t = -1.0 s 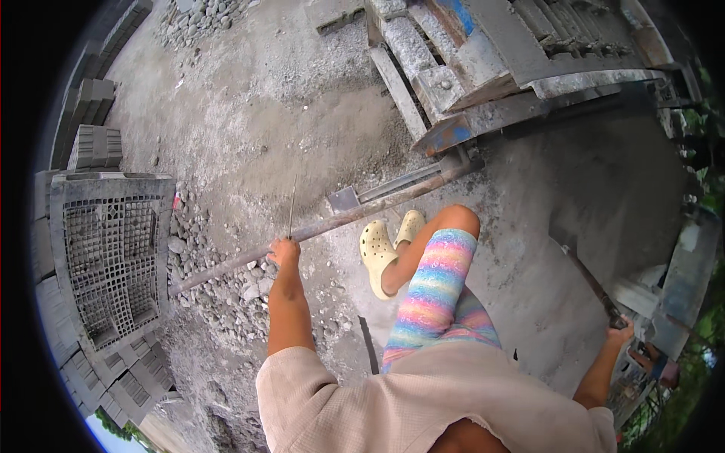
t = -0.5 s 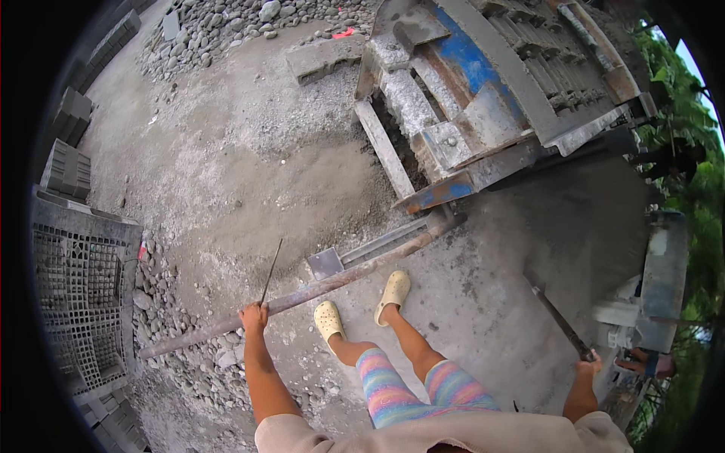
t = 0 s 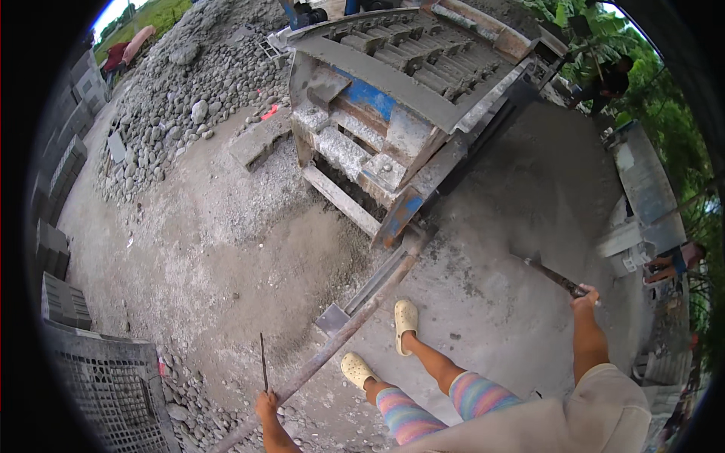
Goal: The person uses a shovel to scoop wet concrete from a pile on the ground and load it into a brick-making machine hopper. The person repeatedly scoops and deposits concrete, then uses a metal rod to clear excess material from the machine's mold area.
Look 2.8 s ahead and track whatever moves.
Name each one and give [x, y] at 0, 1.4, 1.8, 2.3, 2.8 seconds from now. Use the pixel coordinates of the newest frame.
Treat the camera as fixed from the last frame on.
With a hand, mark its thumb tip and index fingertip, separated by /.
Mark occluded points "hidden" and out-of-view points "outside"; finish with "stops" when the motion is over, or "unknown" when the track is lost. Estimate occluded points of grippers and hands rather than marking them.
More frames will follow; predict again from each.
shovel: [552, 275] [579, 252] [596, 235] [609, 245] [613, 241]
thin flat metal rod: [264, 364] [249, 317] [327, 125] [573, 52] [619, 189]
long rusty pipe lever: [331, 347] [337, 335] [374, 314] [560, 137] [593, 206]
left hand: [271, 389]/[268, 395] [261, 385]/[247, 398] [319, 278]/[290, 319] [571, 60]/[555, 47] [609, 219]/[597, 220]
right hand: [587, 285]/[586, 285] [594, 251]/[595, 252] [611, 223]/[611, 224] [615, 234]/[616, 236] [616, 220]/[613, 222]

